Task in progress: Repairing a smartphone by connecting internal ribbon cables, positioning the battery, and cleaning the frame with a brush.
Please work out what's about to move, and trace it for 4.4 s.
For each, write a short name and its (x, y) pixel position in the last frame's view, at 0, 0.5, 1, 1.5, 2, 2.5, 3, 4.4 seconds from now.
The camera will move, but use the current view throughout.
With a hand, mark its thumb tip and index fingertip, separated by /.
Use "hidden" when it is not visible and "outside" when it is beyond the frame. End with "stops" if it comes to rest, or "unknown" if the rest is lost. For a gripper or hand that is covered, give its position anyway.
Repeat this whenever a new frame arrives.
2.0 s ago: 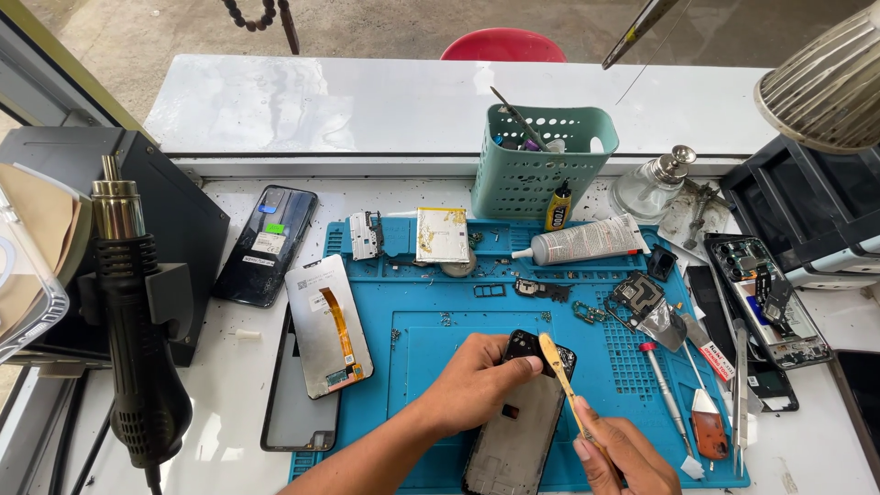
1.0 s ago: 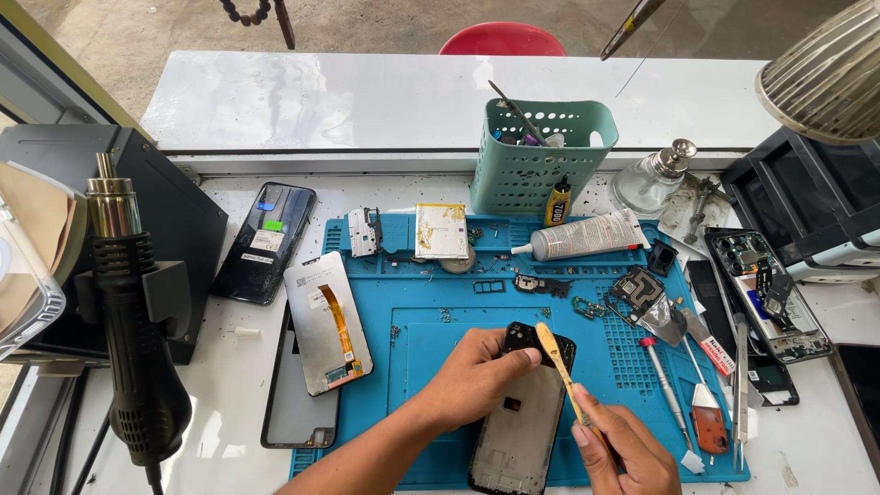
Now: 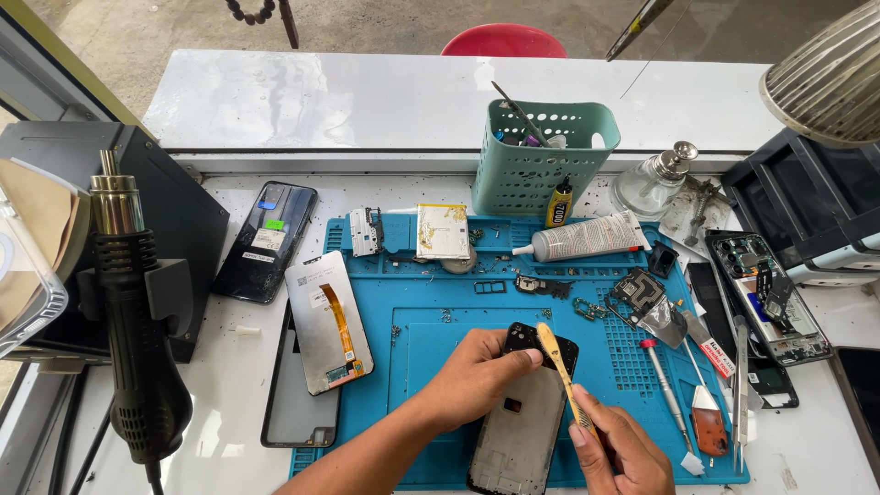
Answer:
yellow toothbrush: (571, 393) (570, 393) (572, 383) (571, 381) (573, 377) (572, 370) (576, 375) (580, 401)
left hand: (538, 350)/(558, 355) (539, 351)/(557, 357) (539, 351)/(555, 362) (536, 348)/(555, 358) (538, 354)/(535, 372) (541, 357)/(555, 365) (541, 358)/(549, 369) (539, 355)/(543, 374)
right hand: (573, 426)/(579, 385) (573, 427)/(581, 386) (577, 419)/(580, 374) (577, 417)/(579, 370) (574, 408)/(578, 364) (577, 404)/(581, 358) (578, 407)/(584, 363) (586, 438)/(586, 394)

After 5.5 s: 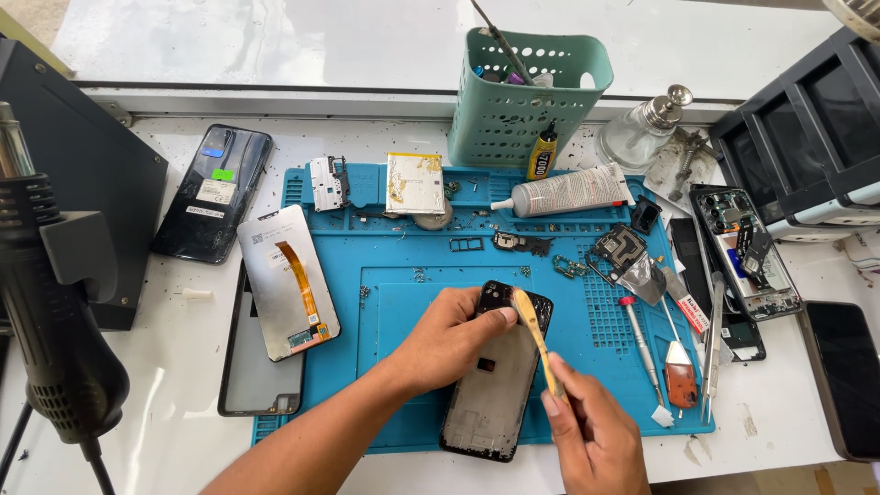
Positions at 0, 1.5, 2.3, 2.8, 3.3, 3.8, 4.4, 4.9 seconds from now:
yellow toothbrush: (546, 364) (550, 340) (565, 330) (551, 342) (545, 338) (541, 362) (545, 351) (580, 349)
left hand: (512, 309)/(525, 321) (514, 311)/(515, 331) (506, 301)/(503, 323) (510, 303)/(513, 322) (508, 304)/(506, 323) (506, 303)/(508, 323) (506, 300)/(501, 320) (516, 313)/(501, 337)
right hand: (549, 402)/(554, 355) (550, 378)/(557, 330) (563, 367)/(573, 321) (551, 381)/(559, 333) (548, 377)/(552, 329) (542, 401)/(545, 351) (547, 394)/(554, 337) (578, 389)/(590, 341)

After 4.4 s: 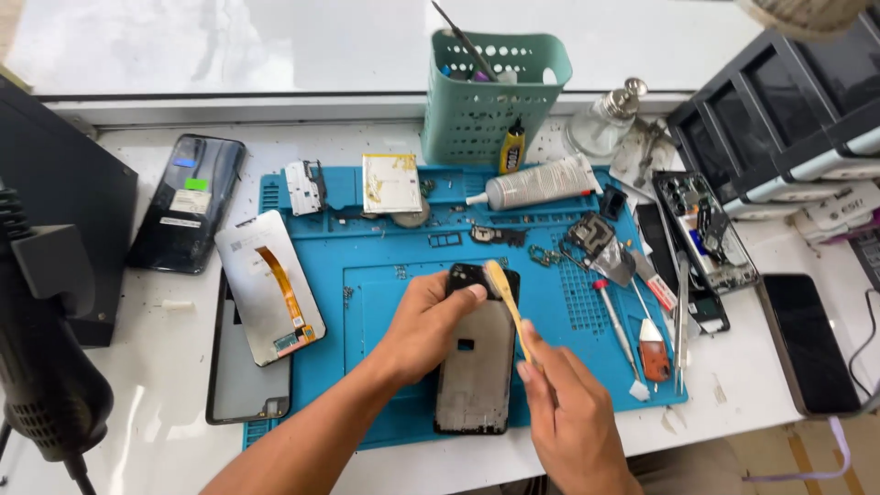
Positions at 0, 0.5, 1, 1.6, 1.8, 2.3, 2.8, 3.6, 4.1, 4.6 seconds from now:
yellow toothbrush: (521, 334) (551, 327) (551, 339) (533, 339) (532, 338) (523, 340) (512, 328) (535, 324) (526, 342) (531, 332)
left hand: (481, 288)/(478, 307) (491, 299)/(478, 323) (494, 302)/(495, 322) (489, 294)/(500, 311) (488, 293)/(496, 310) (487, 297)/(495, 310) (482, 294)/(469, 314) (485, 295)/(491, 311) (486, 294)/(500, 306) (490, 299)/(486, 319)
right hand: (525, 374)/(529, 320) (553, 366)/(562, 321) (555, 381)/(561, 331) (543, 376)/(547, 327) (543, 375)/(546, 328) (534, 376)/(536, 328) (518, 370)/(519, 317) (539, 360)/(547, 311) (538, 385)/(536, 336) (539, 371)/(540, 318)

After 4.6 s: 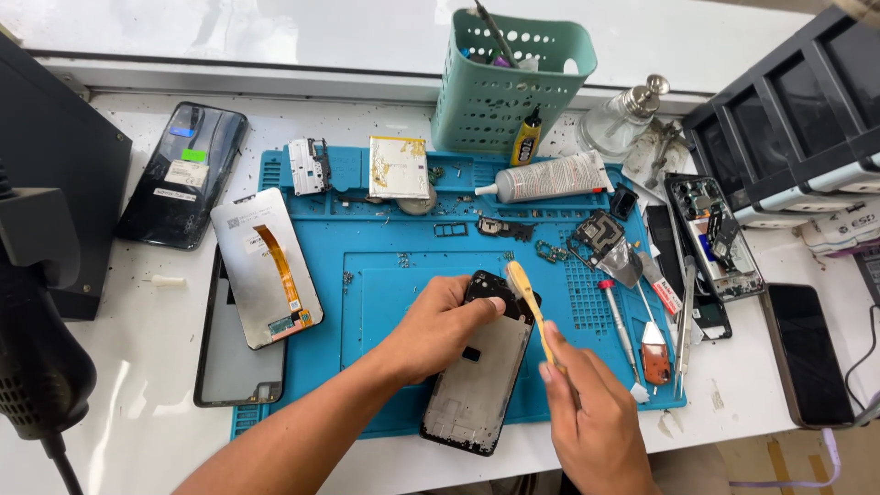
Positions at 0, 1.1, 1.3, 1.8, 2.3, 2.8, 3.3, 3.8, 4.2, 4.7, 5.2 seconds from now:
black and silver phone frame: (480, 363) (479, 360) (479, 361) (482, 356) (483, 357) (483, 356) (488, 370) (504, 360) (485, 329) (487, 338) (460, 308)
yellow toothbrush: (545, 336) (557, 323) (536, 346) (609, 343) (603, 337) (599, 336) (599, 336) (599, 336) (599, 336) (599, 336) hidden
left hand: (500, 298)/(495, 318) (498, 294)/(502, 311) (496, 294)/(495, 315) (496, 294)/(483, 313) (497, 294)/(491, 313) (499, 294)/(504, 310) (508, 308)/(515, 323) (518, 312)/(522, 289) (476, 270)/(524, 266) (475, 265)/(550, 295) (425, 233)/(509, 250)
right hand: (546, 375)/(550, 320) (558, 361)/(565, 308) (540, 386)/(542, 333) (608, 377)/(611, 325) (601, 363)/(606, 321) (577, 364)/(596, 322) (501, 421)/(516, 436) (518, 403)/(538, 417) (470, 392)/(482, 376) (553, 377)/(573, 344) (523, 252)/(514, 207)

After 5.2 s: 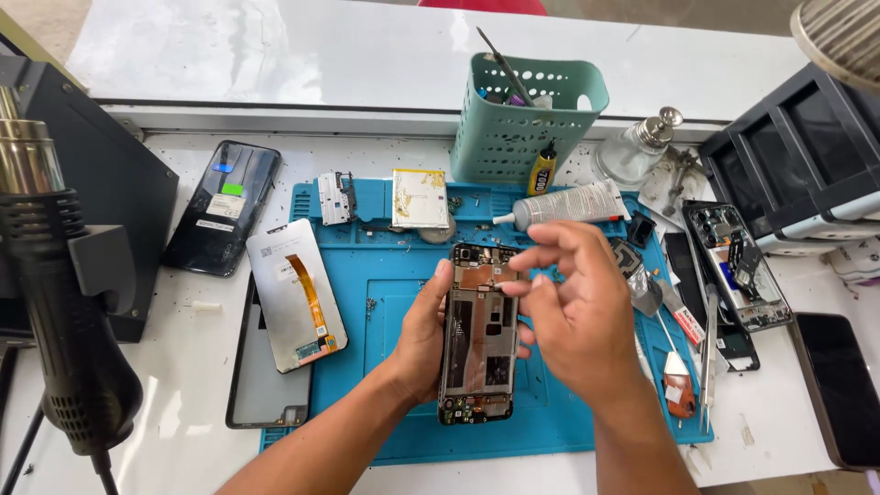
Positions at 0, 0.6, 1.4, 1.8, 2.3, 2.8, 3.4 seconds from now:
yellow toothbrush: hidden hidden (598, 356) (620, 350) stops
left hand: (446, 262)/(527, 278) (446, 260)/(511, 269) (448, 264)/(520, 273) (451, 268)/(523, 279) (451, 266)/(523, 275) stops
right hand: (540, 281)/(532, 238) (537, 267)/(523, 245) (596, 359)/(600, 358) (613, 343)/(624, 339) (612, 319)/(623, 307) (548, 253)/(540, 247) (533, 272)/(518, 255)

